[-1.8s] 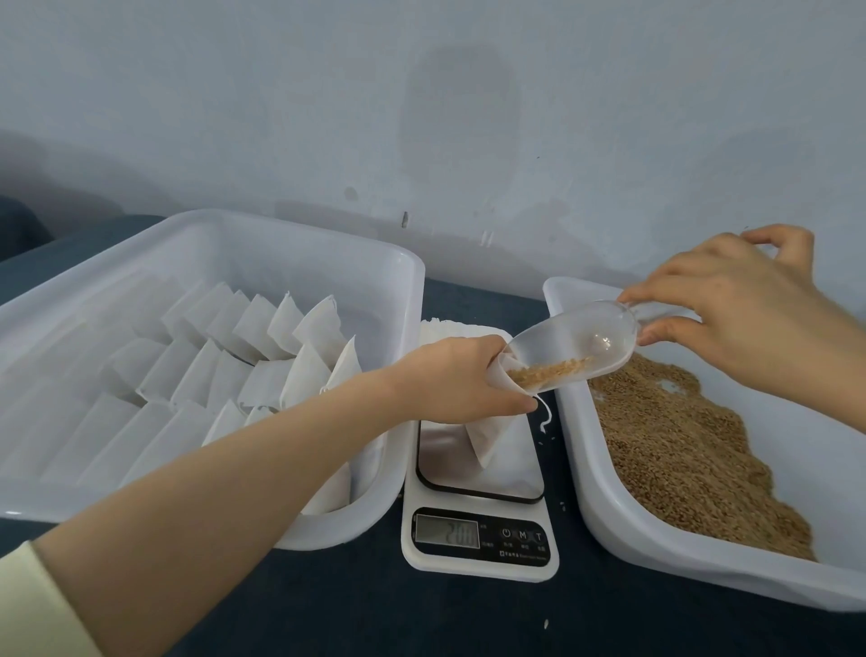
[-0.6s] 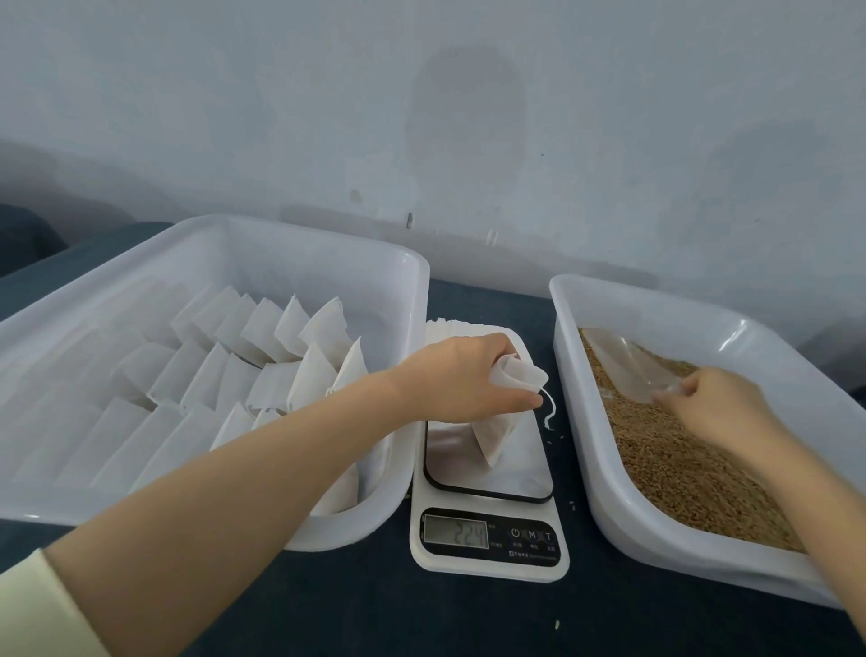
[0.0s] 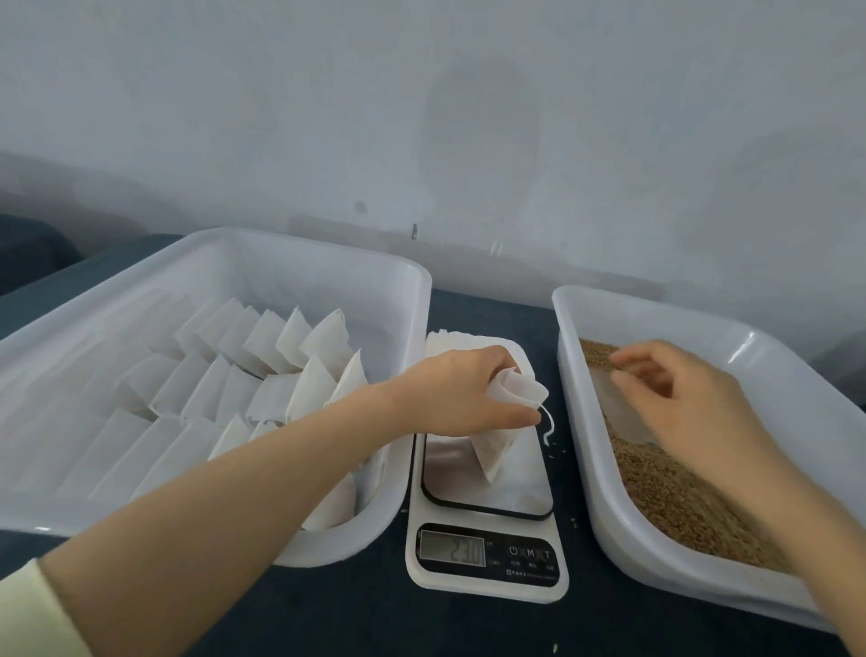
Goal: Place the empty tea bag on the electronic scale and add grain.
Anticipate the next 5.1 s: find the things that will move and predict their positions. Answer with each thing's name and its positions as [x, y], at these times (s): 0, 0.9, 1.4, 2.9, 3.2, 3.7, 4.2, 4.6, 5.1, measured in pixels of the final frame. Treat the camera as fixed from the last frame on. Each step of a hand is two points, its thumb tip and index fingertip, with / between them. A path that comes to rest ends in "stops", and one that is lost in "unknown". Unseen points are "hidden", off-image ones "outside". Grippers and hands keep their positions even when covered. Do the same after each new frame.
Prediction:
white drawstring tea bag: [498, 433] [519, 410] [528, 402] [509, 409] [509, 410] [508, 411] [508, 411] stops
left hand: [542, 408]/[519, 378] [502, 382]/[513, 359] [521, 399]/[504, 376] [510, 389]/[501, 378] [508, 386]/[500, 378] [506, 388]/[496, 378] [507, 387]/[497, 378] [511, 401]/[501, 407] [510, 400]/[480, 413]
right hand: [609, 368]/[601, 354] [535, 380]/[530, 350] [549, 371]/[547, 341] [527, 383]/[525, 375] [530, 383]/[526, 374] [531, 382]/[525, 376] [531, 382]/[525, 376] [517, 398]/[520, 403] [518, 390]/[515, 398]

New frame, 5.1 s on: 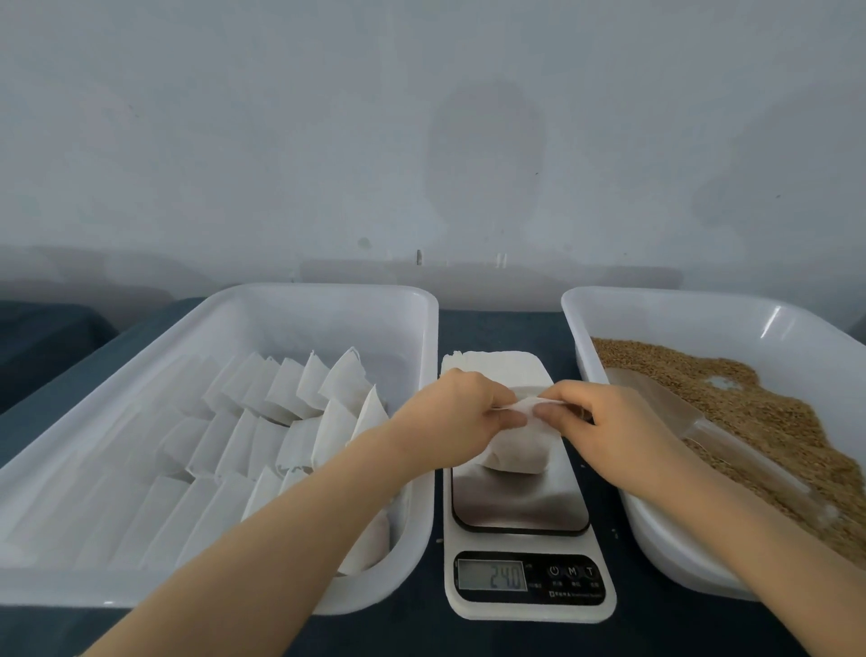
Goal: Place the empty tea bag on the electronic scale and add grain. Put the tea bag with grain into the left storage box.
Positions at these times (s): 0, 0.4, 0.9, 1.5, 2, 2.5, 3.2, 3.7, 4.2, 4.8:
white drawstring tea bag: [521, 436] [485, 342] [391, 352] [374, 376] stops
white drawstring tea bag: hidden hidden hidden hidden hidden [522, 370] [525, 320] [548, 405] [564, 407] [531, 381]
left hand: [527, 415]/[499, 433] [457, 309]/[448, 332] [367, 333]/[370, 350] [383, 325]/[371, 299] [479, 382]/[484, 370] [498, 363]/[486, 364] [497, 328]/[517, 308] [509, 327]/[530, 353] [526, 376]/[542, 391] [547, 392]/[546, 393]
right hand: [533, 405]/[532, 413] [574, 360]/[563, 355] [577, 363]/[562, 354] [576, 363]/[560, 356] [583, 368]/[568, 362] [583, 372]/[564, 366] [575, 344]/[563, 341] [559, 360]/[575, 395] [567, 358]/[588, 370] [534, 384]/[526, 376]

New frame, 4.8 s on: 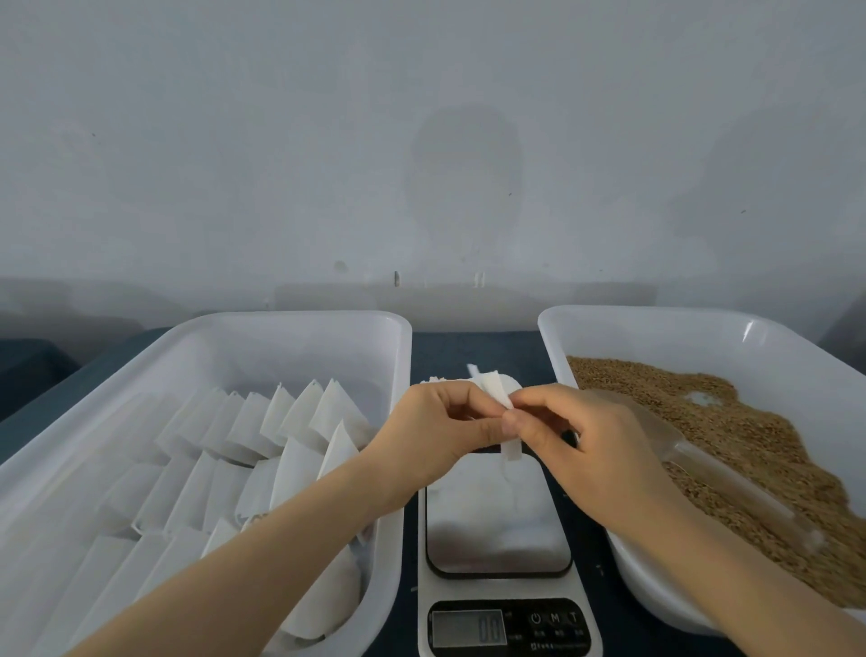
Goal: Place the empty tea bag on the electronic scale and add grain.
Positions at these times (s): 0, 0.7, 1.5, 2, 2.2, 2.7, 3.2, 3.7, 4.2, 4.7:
clear plastic scoop: [679, 450] [679, 450] [679, 450] [679, 450] [679, 450] [679, 450] [679, 450] [658, 438] [666, 438] [641, 441]
white drawstring tea bag: [502, 413] [496, 410] [513, 390] [506, 388] [505, 384] [501, 429] [502, 431] [504, 443] [503, 447] [504, 450]
left hand: [520, 424]/[518, 426] [521, 426]/[517, 427] [515, 397]/[514, 385] [459, 375]/[462, 370] [469, 372]/[451, 338] [528, 463]/[514, 390] [519, 459]/[509, 405] [525, 473]/[528, 399] [522, 474]/[520, 404] [524, 479]/[520, 406]
right hand: [505, 416]/[498, 408] [512, 413]/[498, 398] [541, 394]/[526, 419] [530, 392]/[515, 386] [533, 389]/[524, 394] [519, 423]/[507, 430] [576, 378]/[559, 371] [657, 443]/[697, 469] [666, 445]/[696, 417] [622, 458]/[658, 448]

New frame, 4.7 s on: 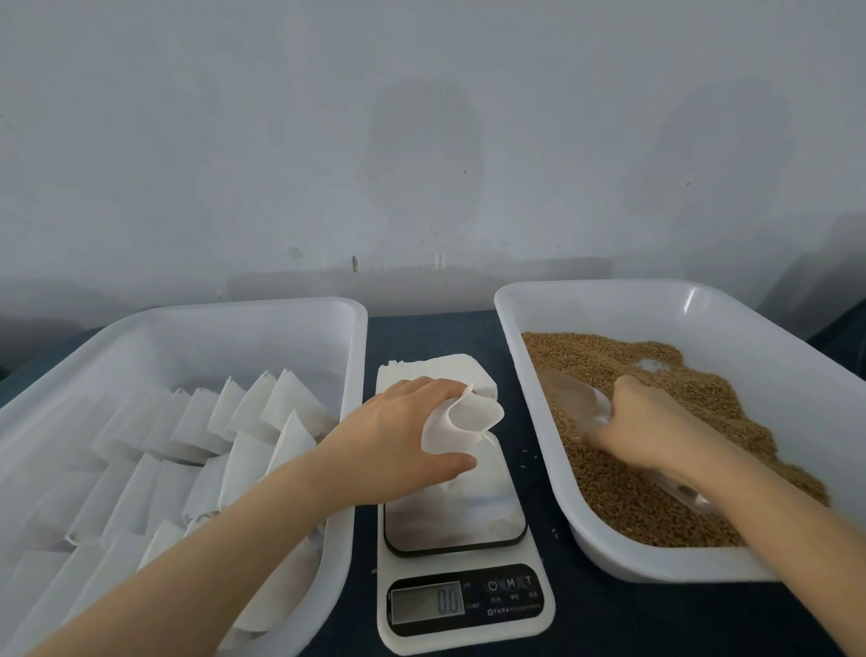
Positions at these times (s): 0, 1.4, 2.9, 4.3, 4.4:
clear plastic scoop: [590, 409] [550, 343] [508, 372] [627, 361] [613, 374]
white drawstring tea bag: [457, 428] [449, 411] [441, 433] [448, 444] [448, 443]
left hand: [476, 454]/[472, 384] [470, 426]/[453, 371] [488, 435]/[463, 389] [474, 440]/[454, 409] [473, 439]/[453, 409]
right hand: [574, 426]/[607, 415] [591, 353]/[589, 319] [584, 342]/[562, 317] [639, 375]/[675, 370] [633, 375]/[661, 378]

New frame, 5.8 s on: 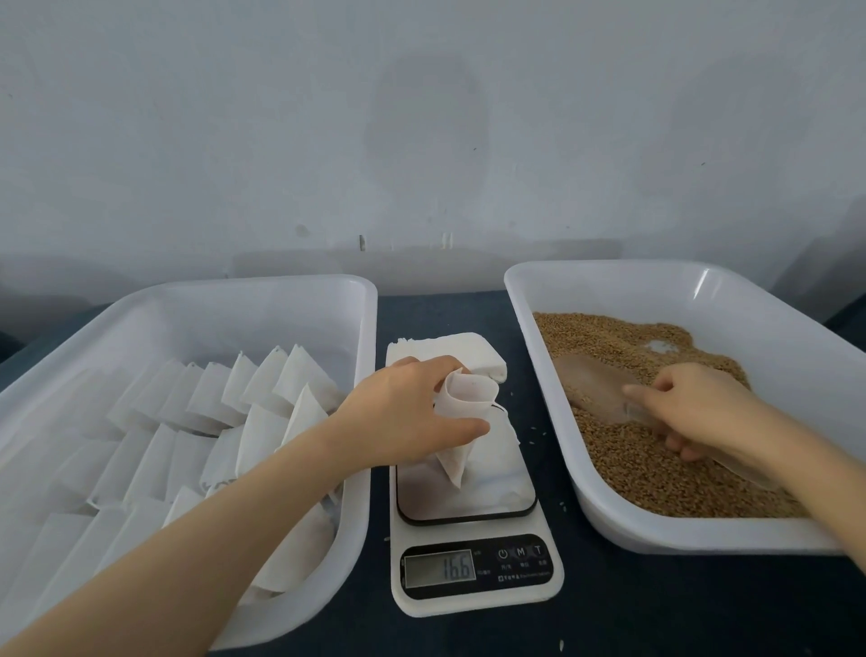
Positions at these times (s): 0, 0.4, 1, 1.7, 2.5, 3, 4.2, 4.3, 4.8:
clear plastic scoop: [612, 394] [620, 350] [565, 344] [544, 343] [529, 335] [502, 339] [614, 385] [613, 386] [634, 408]
white drawstring tea bag: [461, 417] [461, 417] [462, 419] [460, 431] [458, 439] [459, 434] [462, 433] [461, 434] [454, 425]
left hand: [488, 413]/[470, 377] [486, 416]/[469, 379] [488, 413]/[471, 378] [493, 405]/[471, 378] [496, 403]/[466, 380] [496, 406]/[456, 386] [495, 403]/[463, 387] [495, 402]/[463, 386] [456, 354]/[475, 386]
right hand: [621, 387]/[640, 402] [612, 382]/[650, 373] [612, 366]/[599, 328] [591, 343]/[584, 302] [593, 324]/[578, 286] [600, 252]/[588, 282] [623, 400]/[665, 415] [625, 399]/[665, 411] [464, 429]/[455, 407]

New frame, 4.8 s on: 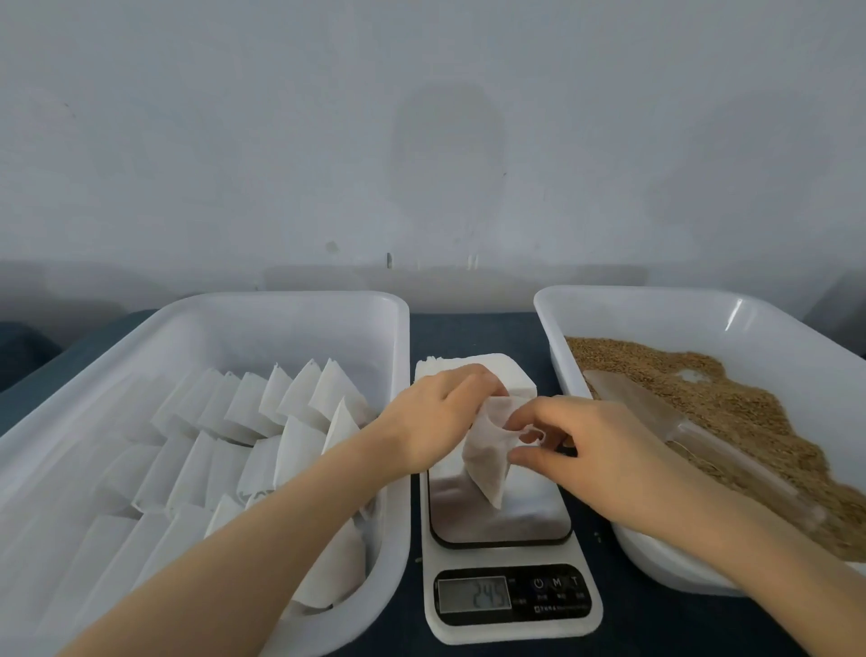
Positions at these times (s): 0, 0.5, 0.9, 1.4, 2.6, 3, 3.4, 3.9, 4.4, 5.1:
white drawstring tea bag: [492, 447] [513, 415] [508, 429] [503, 441] stops
left hand: [497, 375]/[513, 408] [480, 392]/[494, 371] [475, 403]/[495, 403] [488, 416]/[482, 416] [504, 412]/[493, 406] [502, 413]/[494, 407] [502, 413]/[494, 406] [501, 413]/[495, 406] [500, 412]/[492, 406] [516, 436]/[485, 446]
right hand: [503, 451]/[494, 429] [539, 389]/[536, 375] [530, 389]/[526, 388] [531, 399]/[528, 400] [529, 398]/[526, 398] [529, 399]/[526, 399] [530, 397]/[526, 395] [531, 397]/[527, 395] [531, 397]/[527, 395] [525, 406]/[524, 412]

